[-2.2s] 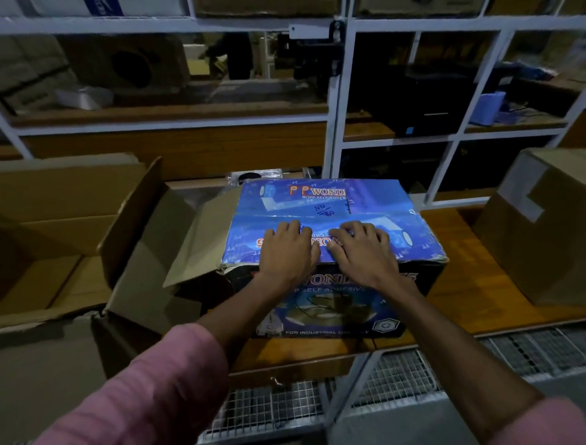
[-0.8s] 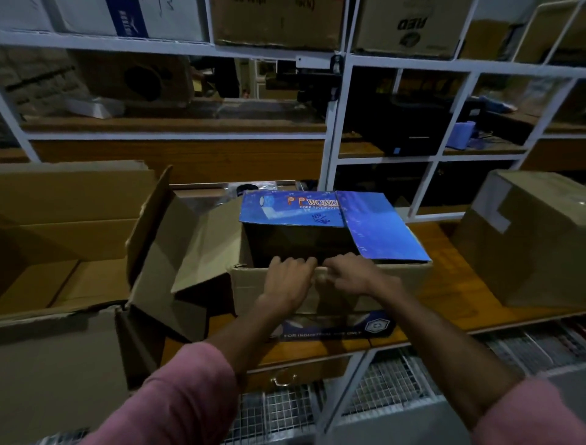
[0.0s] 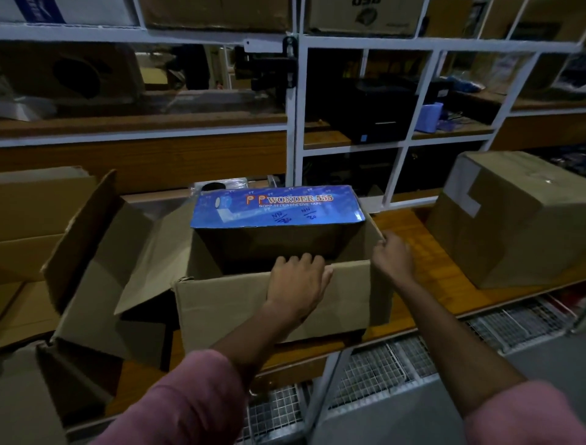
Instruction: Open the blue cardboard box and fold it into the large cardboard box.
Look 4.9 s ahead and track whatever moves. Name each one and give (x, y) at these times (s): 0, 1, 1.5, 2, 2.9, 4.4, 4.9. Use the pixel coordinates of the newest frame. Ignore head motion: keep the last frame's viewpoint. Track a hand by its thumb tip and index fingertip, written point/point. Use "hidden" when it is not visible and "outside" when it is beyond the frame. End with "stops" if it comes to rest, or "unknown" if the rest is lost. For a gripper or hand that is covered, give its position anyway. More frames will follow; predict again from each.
blue printed cardboard box: (279, 266) (281, 277) (287, 277) (280, 286) (275, 278) (268, 273) (263, 281)
left hand: (330, 267)/(315, 272) (283, 289)/(286, 283) (241, 298)/(230, 283) (224, 307)/(213, 299) (262, 251)/(253, 230) (257, 232)/(255, 239) (246, 300)/(243, 286)
right hand: (377, 244)/(378, 237) (315, 294)/(308, 284) (298, 297)/(293, 287) (283, 300)/(279, 295) (271, 236)/(277, 201) (281, 244)/(282, 249) (305, 304)/(297, 283)

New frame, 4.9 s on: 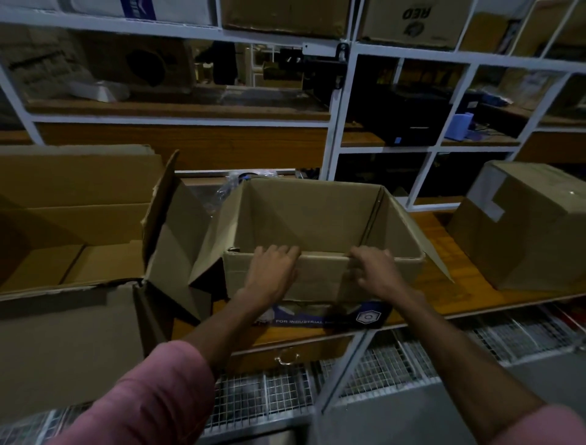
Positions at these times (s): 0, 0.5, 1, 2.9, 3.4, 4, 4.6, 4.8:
blue printed cardboard box: (316, 252) (319, 251) (323, 250) hidden outside outside outside outside
left hand: (303, 265)/(299, 255) (279, 273)/(253, 233) (268, 288)/(261, 237) unknown
right hand: (351, 275)/(344, 257) (369, 276)/(395, 242) (371, 282)/(392, 248) unknown

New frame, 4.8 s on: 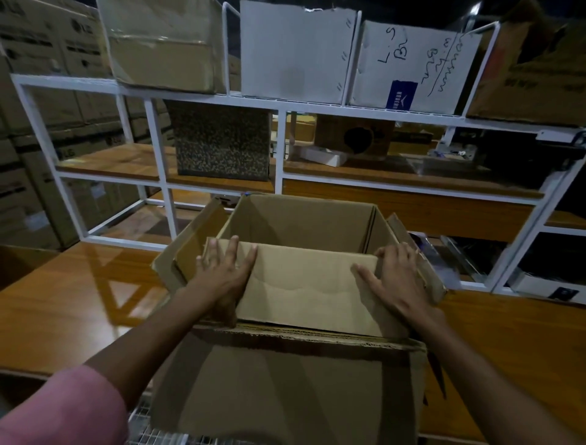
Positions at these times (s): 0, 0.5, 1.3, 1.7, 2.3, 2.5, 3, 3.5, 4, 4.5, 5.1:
blue printed cardboard box: (302, 266) (298, 282) (296, 281) (305, 277) (301, 268) (294, 262) (299, 264) (300, 277) (309, 281) (300, 277) (288, 268)
left hand: (241, 318)/(253, 240) (231, 354)/(249, 279) (341, 325)/(330, 285) (422, 310)/(408, 278) (398, 266)/(385, 253) (384, 250)/(375, 237) (377, 253)/(376, 245) (397, 287)/(391, 274) (380, 272)/(375, 276) (235, 242)/(224, 235) (199, 234)/(212, 250)
right hand: (358, 264)/(376, 255) (360, 290)/(367, 281) (391, 275)/(399, 278) (426, 273)/(401, 283) (417, 265)/(386, 278) (403, 253)/(377, 264) (428, 250)/(440, 243) (440, 275)/(452, 264) (386, 275)/(379, 274) (238, 259)/(241, 264) (203, 248)/(215, 254)

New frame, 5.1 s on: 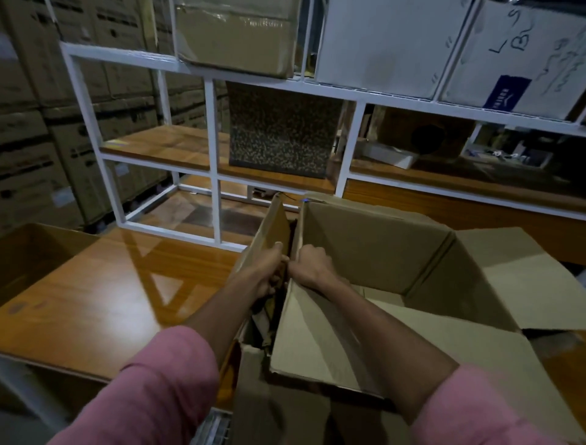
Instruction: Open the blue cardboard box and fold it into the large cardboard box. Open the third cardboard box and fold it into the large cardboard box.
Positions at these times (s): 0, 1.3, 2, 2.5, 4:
left hand: (277, 243)/(292, 263) (295, 255)/(285, 245) (350, 285)/(333, 295) (426, 317)/(412, 287) outside
right hand: (283, 261)/(295, 268) (293, 280)/(299, 290) (401, 292)/(409, 309) (435, 314)/(432, 299) outside

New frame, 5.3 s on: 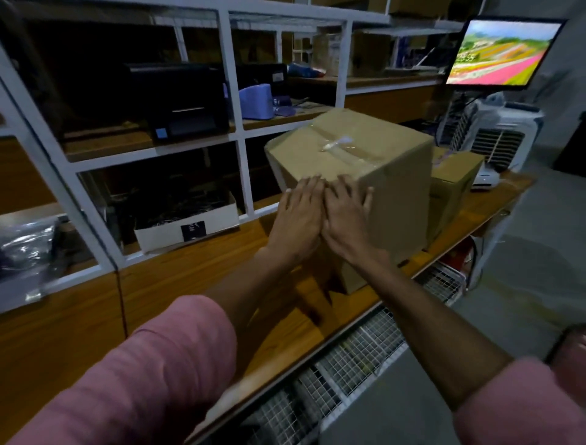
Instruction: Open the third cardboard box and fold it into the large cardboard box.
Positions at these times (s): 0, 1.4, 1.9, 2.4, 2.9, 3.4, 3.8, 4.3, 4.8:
brown cardboard box with white label: (357, 188) (100, 305) outside outside outside outside outside outside outside
left hand: (329, 218)/(322, 182) (101, 322)/(79, 284) (75, 290)/outside outside outside outside outside outside outside
right hand: (317, 204)/(319, 189) (163, 252)/(168, 220) (84, 251)/(86, 216) (37, 273)/(57, 245) outside outside outside outside outside

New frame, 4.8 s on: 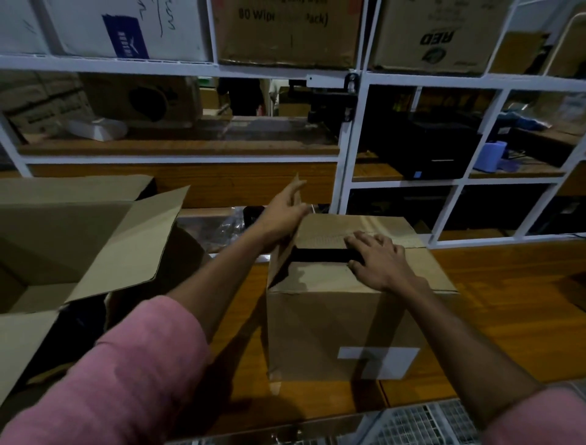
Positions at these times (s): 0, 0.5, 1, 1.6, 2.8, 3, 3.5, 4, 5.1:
brown cardboard box with white label: (348, 294) (352, 294) (350, 293) (341, 281) (343, 291) (346, 291) (345, 288) (352, 283) (353, 288)
left hand: (308, 206)/(305, 180) (265, 224)/(271, 212) (273, 261)/(275, 259) (303, 248)/(301, 223) (341, 263)/(333, 258) (352, 267)/(340, 260) (352, 254)/(339, 260) (363, 190)/(349, 212) (347, 302)/(344, 277)
right hand: (349, 260)/(348, 235) (353, 257)/(350, 258) (347, 260)/(347, 263) (342, 242)/(346, 204) (340, 246)/(348, 234) (379, 241)/(394, 225) (431, 267)/(431, 266) (398, 191)/(399, 205) (379, 303)/(381, 280)

